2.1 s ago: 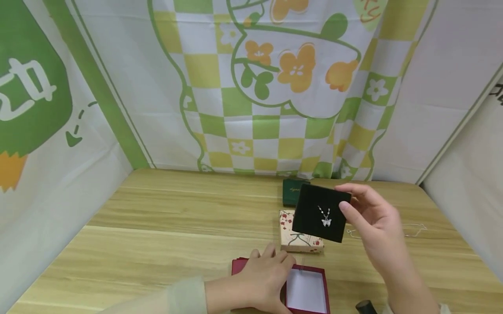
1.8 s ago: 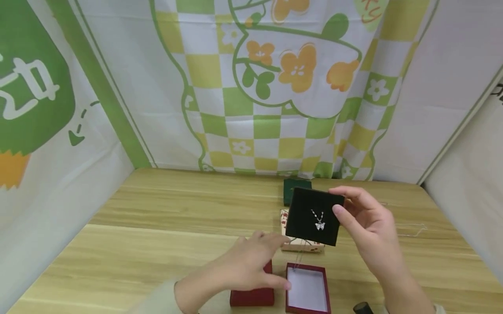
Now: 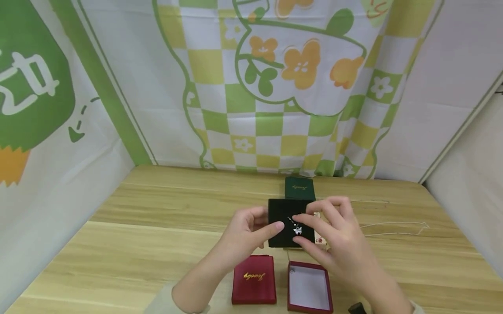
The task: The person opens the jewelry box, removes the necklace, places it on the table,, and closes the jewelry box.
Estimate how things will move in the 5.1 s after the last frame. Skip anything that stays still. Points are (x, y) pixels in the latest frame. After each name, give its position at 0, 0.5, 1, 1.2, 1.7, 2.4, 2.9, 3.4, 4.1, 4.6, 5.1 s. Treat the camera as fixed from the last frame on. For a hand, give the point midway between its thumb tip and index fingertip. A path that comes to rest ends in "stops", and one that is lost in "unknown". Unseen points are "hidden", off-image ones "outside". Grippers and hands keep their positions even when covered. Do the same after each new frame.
black foam jewelry insert: (290, 222) (285, 218) (286, 220) (287, 220) (291, 224) (291, 227) (286, 219) (282, 214) (284, 216) (283, 225) (285, 232)
silver butterfly necklace: (296, 228) (292, 217) (293, 217) (297, 217) (299, 221) (300, 228) (293, 224) (291, 221) (291, 216) (295, 215) (303, 213)
left hand: (278, 219) (276, 216) (277, 217) (277, 218) (279, 220) (281, 221) (275, 217) (271, 213) (272, 213) (271, 222) (272, 230)
right hand: (287, 228) (286, 220) (292, 218) (296, 215) (301, 214) (296, 216) (289, 226) (290, 230) (289, 218) (296, 212) (311, 200)

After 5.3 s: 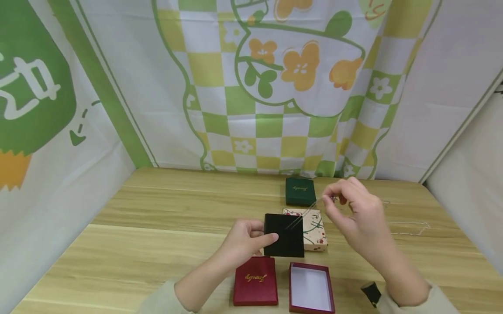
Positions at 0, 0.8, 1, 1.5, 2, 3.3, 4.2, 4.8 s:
black foam jewelry insert: (284, 235) (285, 240) (284, 240) (282, 241) (281, 244) (277, 237) (268, 242) (273, 245)
silver butterfly necklace: (305, 213) (315, 208) (317, 207) (318, 204) (325, 207) (385, 201) (358, 229) (381, 252)
left hand: (271, 234) (272, 237) (271, 237) (270, 239) (269, 240) (264, 235) (257, 240) (260, 243)
right hand: (315, 197) (330, 189) (330, 185) (336, 178) (352, 175) (387, 164) (369, 202) (395, 226)

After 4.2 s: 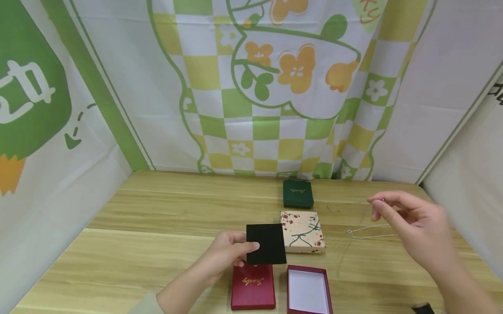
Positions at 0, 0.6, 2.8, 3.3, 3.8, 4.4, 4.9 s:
black foam jewelry insert: (266, 244) (271, 248) (272, 260) (274, 265) (275, 264) (276, 265) (280, 263)
silver butterfly necklace: (355, 231) (378, 254) hidden hidden (422, 279) stops
left hand: (254, 243) (257, 246) (258, 258) (258, 262) stops
right hand: (365, 203) (392, 227) unknown

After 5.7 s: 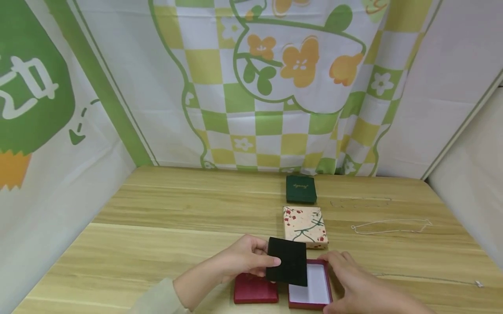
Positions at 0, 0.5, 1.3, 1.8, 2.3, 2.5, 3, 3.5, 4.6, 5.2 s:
black foam jewelry insert: (287, 262) (287, 253) (278, 242) (285, 241) (290, 233) (293, 230) (292, 231) (290, 234) (284, 241) (287, 241)
red jewelry box base: (310, 284) (303, 263) (289, 245) (287, 244) (290, 237) (292, 234) (293, 232) (290, 235) (285, 242) (287, 245)
left hand: (272, 259) (273, 250) (260, 242) (266, 242) (274, 227) (271, 220) (270, 228) (270, 234) (275, 224) (286, 232)
right hand: (308, 278) (303, 259) (290, 244) (289, 242) (290, 235) (293, 232) (295, 233) (292, 235) (288, 239) (285, 241)

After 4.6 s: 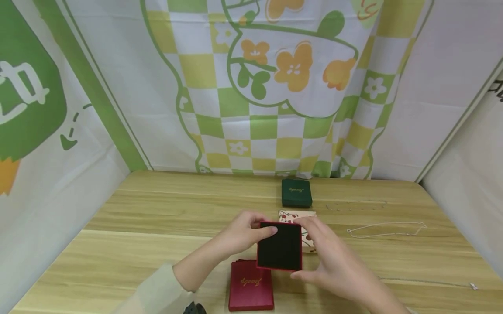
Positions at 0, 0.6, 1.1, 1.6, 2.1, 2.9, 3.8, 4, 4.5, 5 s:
black foam jewelry insert: (279, 246) (282, 246) (282, 253) (278, 239) (268, 234) (253, 223) (240, 210) (242, 210) (241, 208) (231, 204)
red jewelry box base: (280, 247) (282, 250) (281, 254) (278, 239) (268, 235) (254, 225) (241, 213) (242, 213) (242, 212) (232, 208)
red box lid with gold lettering: (251, 284) (251, 284) (251, 284) (251, 284) (251, 284) (251, 284) (250, 284) (251, 284) (258, 270) (281, 243)
left hand: (270, 229) (281, 237) (284, 232) (251, 234) (244, 232) (232, 223) (217, 214) (219, 214) (219, 212) (213, 209)
right hand: (283, 243) (280, 246) (282, 247) (280, 239) (272, 234) (268, 231) (242, 290) (242, 289) (251, 274) (274, 246)

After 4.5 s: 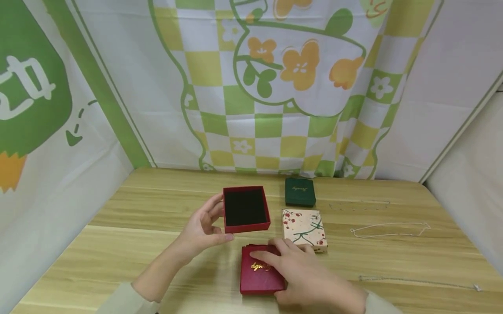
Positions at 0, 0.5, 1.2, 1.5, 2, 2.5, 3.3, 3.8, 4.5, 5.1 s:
black foam jewelry insert: (245, 207) (235, 202) (247, 211) (246, 216) (244, 216) hidden hidden hidden hidden hidden
red jewelry box base: (246, 210) (237, 206) (247, 214) (248, 221) (252, 240) (263, 245) (262, 249) (268, 242) (272, 246) (279, 248)
red box lid with gold lettering: (263, 269) (286, 241) (294, 214) (282, 215) (271, 217) (267, 220) (265, 223) (268, 216) (272, 222) (279, 225)
left hand: (224, 210) (218, 207) (227, 214) (234, 218) (240, 220) (243, 222) (242, 222) (246, 216) (250, 213) (259, 216)
right hand: (255, 272) (278, 244) (289, 218) (277, 220) (267, 222) (263, 224) (261, 228) (279, 207) (278, 214) (283, 213)

